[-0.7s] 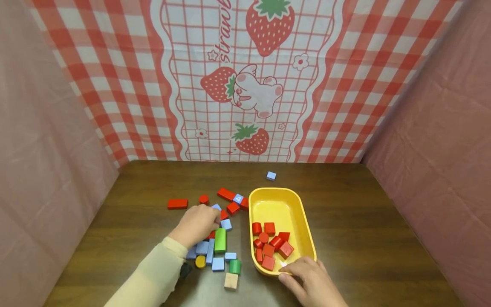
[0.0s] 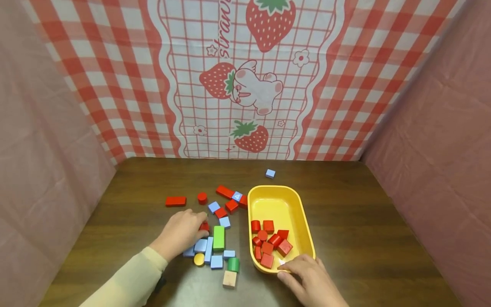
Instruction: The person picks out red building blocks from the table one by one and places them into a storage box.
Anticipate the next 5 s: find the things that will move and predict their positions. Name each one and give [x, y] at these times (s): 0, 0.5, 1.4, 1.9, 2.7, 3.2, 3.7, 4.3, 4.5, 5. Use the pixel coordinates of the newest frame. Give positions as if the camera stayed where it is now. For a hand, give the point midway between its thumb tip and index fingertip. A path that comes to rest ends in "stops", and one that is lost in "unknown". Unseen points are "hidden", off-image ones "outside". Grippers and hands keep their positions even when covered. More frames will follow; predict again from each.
red cube block: [204, 227] [239, 217] [280, 256] stops
red cube block: [232, 206] [232, 206] [232, 206] [234, 205] [257, 226] [285, 251] [284, 243] stops
red square block: [221, 212] [221, 212] [221, 212] [221, 212] [221, 212] [221, 212] [221, 212] [227, 213] [226, 213] [266, 223]
left hand: [212, 230] [247, 220] [281, 256] [239, 206] [272, 225] [289, 256] [275, 235] [232, 212] [230, 209] [270, 222]

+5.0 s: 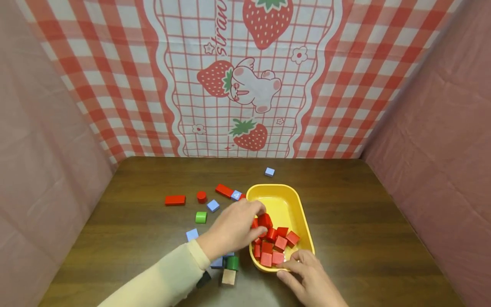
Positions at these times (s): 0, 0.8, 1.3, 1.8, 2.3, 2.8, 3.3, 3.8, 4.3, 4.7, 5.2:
red square block: [264, 222] [267, 235] [269, 243] stops
small red block: [243, 197] [243, 197] [243, 197] [243, 208] [240, 190] [263, 209] [262, 213] [262, 219] stops
long red rectangular block: [224, 190] [224, 190] [224, 190] [224, 190] [224, 190] [224, 190] [224, 190] [224, 190] [224, 190] [230, 197] [231, 207]
left hand: [269, 221] [274, 239] [244, 193] [244, 209] [246, 196] [268, 209] [267, 213] [261, 206] [237, 192] [234, 201] [238, 206]

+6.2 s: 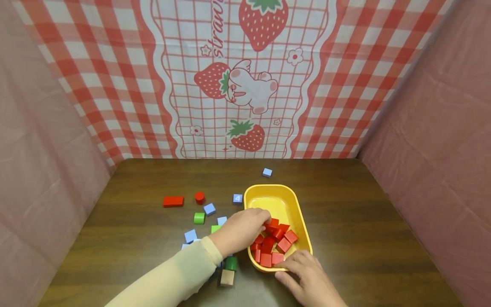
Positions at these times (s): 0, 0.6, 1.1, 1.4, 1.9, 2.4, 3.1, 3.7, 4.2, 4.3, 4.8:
long red rectangular block: [271, 223] [284, 225] [277, 212] stops
red cylinder block: [199, 198] [199, 198] [199, 198] [199, 198] [199, 198] [218, 200] [246, 202] [256, 216] [263, 226] stops
left hand: [272, 227] [283, 231] [281, 238] [282, 238] [278, 239] [216, 197] [252, 203] [276, 231] [266, 221] [252, 209] [184, 202]

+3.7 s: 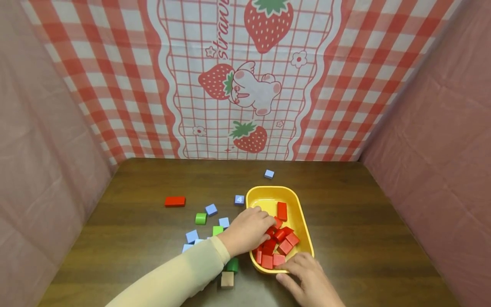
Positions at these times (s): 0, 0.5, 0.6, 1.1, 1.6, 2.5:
red cylinder block: [258, 217] [265, 227] stops
long red rectangular block: [175, 201] [175, 201] [175, 201] [179, 203] [211, 198] [265, 206]
left hand: [277, 232] [268, 222] [253, 210] [186, 202] [220, 198] [271, 206]

